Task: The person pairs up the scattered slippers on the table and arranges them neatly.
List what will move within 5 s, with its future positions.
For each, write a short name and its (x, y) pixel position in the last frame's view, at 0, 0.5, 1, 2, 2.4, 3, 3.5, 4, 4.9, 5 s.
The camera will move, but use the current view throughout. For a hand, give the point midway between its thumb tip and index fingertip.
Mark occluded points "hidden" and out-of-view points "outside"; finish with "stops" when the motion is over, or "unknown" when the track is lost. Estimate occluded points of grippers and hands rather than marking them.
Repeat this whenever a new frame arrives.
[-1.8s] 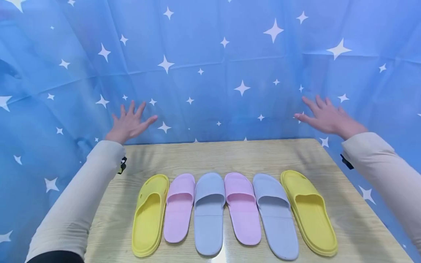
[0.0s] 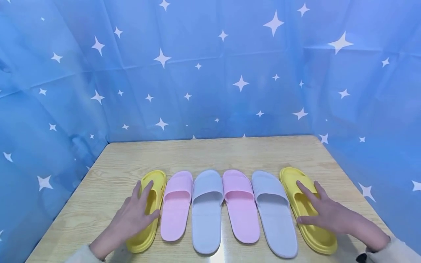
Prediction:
yellow slipper: (147, 210) (148, 196) (153, 181) (160, 166) (162, 162) (162, 161) (162, 161) (162, 160) (175, 158) (178, 157)
yellow slipper: (308, 210) (305, 199) (302, 188) (295, 170) (292, 165) (291, 163) (291, 163) (287, 159) (284, 157) (284, 157)
left hand: (161, 196) (161, 184) (164, 169) (171, 156) (172, 152) (168, 164) (168, 172) (170, 172) (184, 166) (187, 166)
right hand: (304, 198) (302, 186) (298, 178) (292, 160) (291, 155) (295, 169) (300, 178) (293, 172) (288, 167) (288, 168)

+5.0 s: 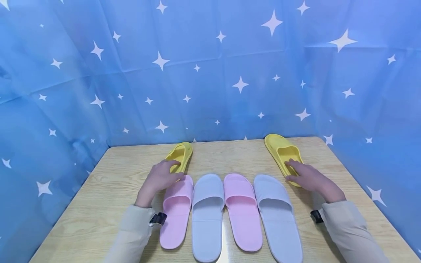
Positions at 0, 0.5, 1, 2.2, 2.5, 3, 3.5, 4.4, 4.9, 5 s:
yellow slipper: (178, 161) (194, 158) (211, 158) (257, 156) (271, 156) (283, 157) (284, 158) stops
yellow slipper: (286, 159) (286, 159) (287, 158) (301, 158) (308, 159) (312, 158) stops
left hand: (187, 169) (204, 167) (221, 167) (273, 169) (290, 168) (304, 175) unknown
right hand: (290, 171) (291, 170) (291, 171) (306, 170) (312, 170) (315, 170) (313, 171) (311, 159) (282, 181) (277, 189)

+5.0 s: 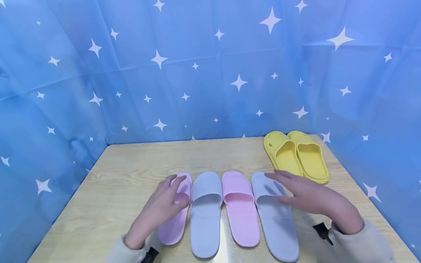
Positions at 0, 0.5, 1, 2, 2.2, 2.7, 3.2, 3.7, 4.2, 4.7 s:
pale blue slipper: (206, 213) (206, 213) (206, 213) (204, 206) (205, 202) (205, 187) (204, 179) (203, 179) (204, 178) (205, 173)
pale blue slipper: (275, 216) (275, 216) (275, 215) (273, 206) (272, 203) (270, 196) (269, 194) (267, 192) (265, 183) (261, 175)
left hand: (194, 188) (220, 210) (225, 216) (222, 202) (221, 197) (221, 184) (218, 180) (216, 186) (216, 192) (219, 181)
right hand: (274, 186) (263, 214) (261, 218) (266, 205) (266, 202) (265, 194) (266, 194) (271, 213) (271, 202) (266, 192)

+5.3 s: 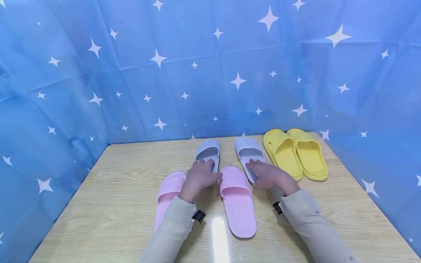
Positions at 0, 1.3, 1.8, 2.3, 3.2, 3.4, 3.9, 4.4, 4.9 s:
pale blue slipper: (207, 163) (211, 161) (225, 158) stops
pale blue slipper: (252, 161) (243, 169) (252, 161) (256, 157) stops
left hand: (222, 169) (227, 166) (243, 165) (247, 167) (244, 173) (243, 175) (244, 176) (242, 166) (220, 170)
right hand: (256, 175) (249, 188) (253, 175) (257, 170) (258, 170) (257, 170) (257, 171) (254, 169) (237, 185)

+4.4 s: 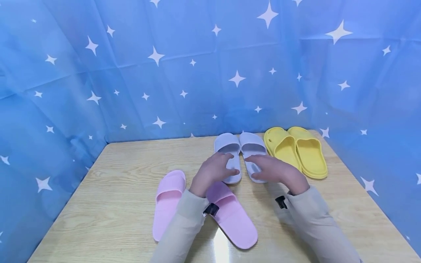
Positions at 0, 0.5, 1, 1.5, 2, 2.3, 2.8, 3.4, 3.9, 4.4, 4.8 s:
pink slipper: (169, 205) (169, 205) (169, 205) (169, 204) (170, 201) (170, 191) (171, 181) (171, 174) (173, 168) (177, 163) (177, 162)
pink slipper: (230, 213) (230, 213) (230, 213) (224, 210) (220, 208) (214, 205) (208, 195) (201, 181) (200, 169) (201, 164) (201, 162)
left hand: (241, 165) (219, 169) (189, 190) (184, 218) (179, 216) (182, 204) (183, 193) (187, 184) (187, 181) (190, 176) (189, 175)
right hand: (253, 168) (236, 184) (234, 213) (241, 237) (235, 230) (230, 227) (217, 219) (203, 197) (199, 182) (200, 176) (202, 176)

